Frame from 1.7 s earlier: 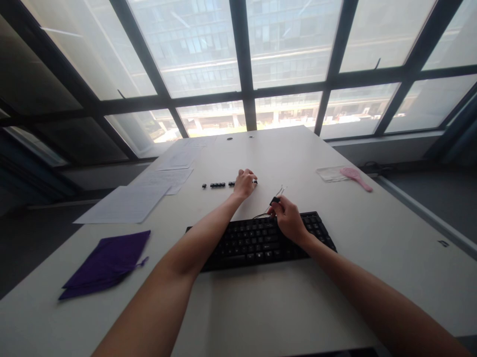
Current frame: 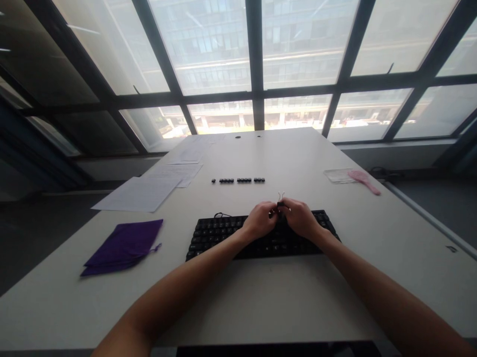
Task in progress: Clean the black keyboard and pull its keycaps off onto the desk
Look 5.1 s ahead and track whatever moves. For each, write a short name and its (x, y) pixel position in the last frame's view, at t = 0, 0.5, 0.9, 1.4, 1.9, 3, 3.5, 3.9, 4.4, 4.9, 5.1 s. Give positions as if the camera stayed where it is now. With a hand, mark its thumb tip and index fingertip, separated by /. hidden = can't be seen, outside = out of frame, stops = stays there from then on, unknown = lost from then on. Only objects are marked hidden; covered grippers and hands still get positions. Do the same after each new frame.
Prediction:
wire keycap puller with black handle: (280, 204) (289, 197) (287, 198) (289, 196) (290, 194) (289, 195) (299, 189) (291, 194) (280, 205) (284, 203) (288, 198)
black keyboard: (263, 236) (263, 236) (263, 236) (263, 236) (263, 236) (263, 236) (263, 236) (260, 237) (253, 239) stops
black keycap: hidden (283, 212) (278, 209) (283, 210) (269, 194) (267, 179) stops
left hand: (275, 213)/(279, 215) (282, 216)/(285, 209) (279, 212)/(282, 202) (279, 211)/(287, 207) (270, 197)/(271, 194) (266, 181)/(269, 179) (270, 183)/(276, 177) (275, 209)/(285, 207) (272, 212)/(279, 216) (283, 218)/(283, 216) (284, 217)/(284, 213)
right hand: (281, 207)/(282, 213) (285, 198)/(286, 203) (284, 201)/(282, 205) (286, 198)/(286, 202) (287, 197)/(286, 200) (286, 198)/(286, 202) (295, 189)/(294, 195) (289, 197)/(289, 203) (279, 209)/(279, 214) (283, 206)/(285, 212) (285, 202)/(286, 208)

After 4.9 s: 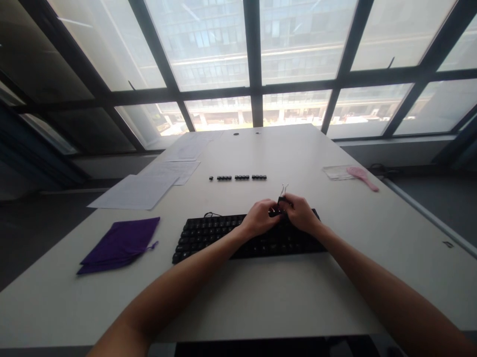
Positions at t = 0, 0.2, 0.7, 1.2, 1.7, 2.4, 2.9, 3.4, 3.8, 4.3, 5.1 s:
wire keycap puller with black handle: (282, 199) (286, 195) (288, 192) (289, 190) (287, 191) (286, 192) (288, 190) (289, 191) (284, 199) (287, 199) (294, 191)
black keycap: hidden (281, 210) (278, 207) (280, 206) (272, 185) (272, 174) stops
left hand: (280, 215)/(281, 213) (281, 214)/(282, 209) (277, 210)/(280, 202) (279, 209)/(282, 205) (273, 186)/(274, 182) (273, 177)/(274, 173) (271, 176)/(272, 171) (276, 197)/(284, 201) (275, 207)/(283, 211) (285, 215)/(286, 213) (284, 211)/(292, 206)
right hand: (281, 202)/(282, 209) (283, 199)/(283, 204) (283, 195)/(283, 198) (285, 192)/(286, 197) (284, 194)/(284, 199) (284, 195)/(284, 200) (286, 191)/(285, 197) (287, 195)/(287, 200) (284, 202)/(283, 207) (285, 202)/(286, 208) (290, 194)/(290, 198)

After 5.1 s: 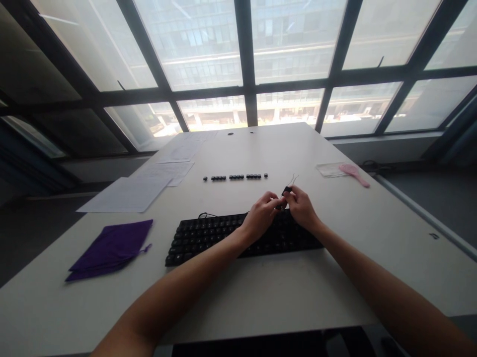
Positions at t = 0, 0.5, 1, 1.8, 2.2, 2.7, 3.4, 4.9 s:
black keycap: (281, 205) (268, 183) (270, 173) stops
left hand: (278, 209)/(286, 205) (271, 184)/(272, 181) (272, 176)/(272, 174) (268, 178)/(266, 174) (272, 176)/(270, 174) (271, 177)/(270, 175) (268, 178)/(267, 176) (287, 211)/(285, 210)

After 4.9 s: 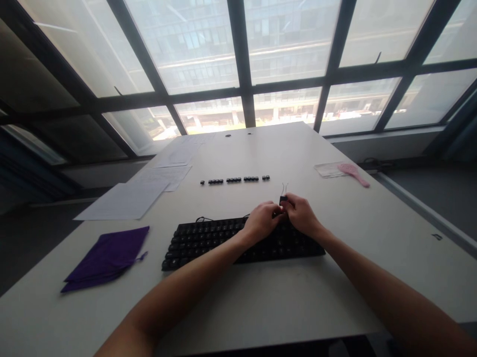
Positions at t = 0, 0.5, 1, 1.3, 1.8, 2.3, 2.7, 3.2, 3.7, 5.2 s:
wire keycap puller with black handle: (283, 199) (288, 193) (289, 193) (291, 190) (289, 192) (288, 194) (288, 194) (287, 194) (287, 194) (252, 200)
black keycap: hidden (279, 206) (283, 207) (275, 191) (274, 178) stops
left hand: (284, 215)/(283, 214) (280, 211)/(282, 202) (281, 211)/(289, 207) (277, 194)/(278, 192) (275, 180)/(275, 179) (273, 179)/(272, 175) (272, 179)/(270, 176) (266, 181)/(263, 177) (267, 181)/(264, 177) (183, 220)/(188, 221)
right hand: (283, 201)/(285, 208) (285, 195)/(285, 199) (287, 194)/(287, 199) (288, 193)/(288, 198) (286, 195)/(286, 200) (285, 196)/(284, 201) (285, 197)/(285, 202) (285, 197)/(284, 202) (285, 197)/(284, 203) (247, 202)/(249, 209)

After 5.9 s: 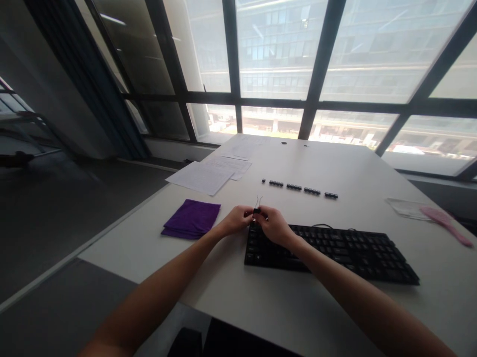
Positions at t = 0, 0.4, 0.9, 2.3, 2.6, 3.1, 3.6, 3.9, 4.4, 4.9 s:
wire keycap puller with black handle: (257, 210) (252, 219) (259, 214) (273, 204) (273, 204) (272, 204) (272, 204) (272, 204) (275, 202) (266, 208)
black keycap: hidden hidden hidden (251, 205) (255, 197) (263, 184) (263, 183) (263, 183) (263, 183) (267, 184)
left hand: (254, 217)/(256, 220) (251, 223)/(254, 224) (258, 229)/(256, 225) (254, 203)/(251, 201) (254, 198)/(255, 196) (262, 185)/(262, 184) (264, 185)/(261, 181) (264, 185)/(261, 181) (264, 185)/(261, 181) (260, 189)/(260, 188)
right hand: (256, 215)/(255, 221) (252, 224)/(250, 227) (259, 215)/(259, 223) (270, 205)/(268, 209) (270, 205)/(267, 210) (269, 206)/(267, 211) (269, 205)/(267, 211) (269, 206)/(267, 211) (273, 202)/(270, 209) (264, 213)/(265, 219)

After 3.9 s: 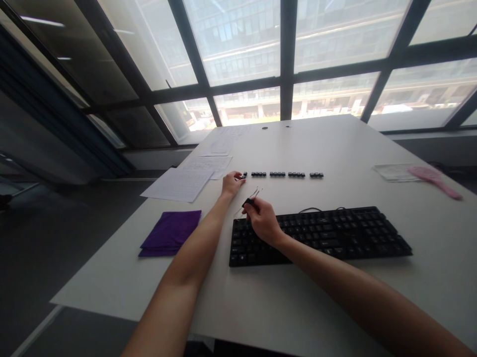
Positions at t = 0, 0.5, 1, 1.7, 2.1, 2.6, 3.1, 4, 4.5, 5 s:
wire keycap puller with black handle: (249, 201) (252, 199) (243, 208) (241, 215) (242, 213) (246, 207) (248, 206) (243, 210) stops
black keycap: hidden hidden hidden hidden hidden (244, 220) (239, 216) (243, 187) (247, 178) (248, 178)
left hand: (246, 179)/(243, 176) (246, 180)/(243, 176) (239, 186)/(240, 184) (243, 232)/(243, 227) (245, 229)/(244, 226) (244, 222)/(245, 219) (240, 213)/(242, 219) (245, 189)/(246, 186) (248, 179)/(250, 178) (245, 180)/(242, 173)
right hand: (245, 204)/(245, 211) (249, 200)/(248, 207) (242, 213)/(244, 220) (241, 219)/(242, 225) (242, 216)/(246, 224) (246, 210)/(247, 218) (246, 210)/(246, 216) (243, 215)/(245, 221) stops

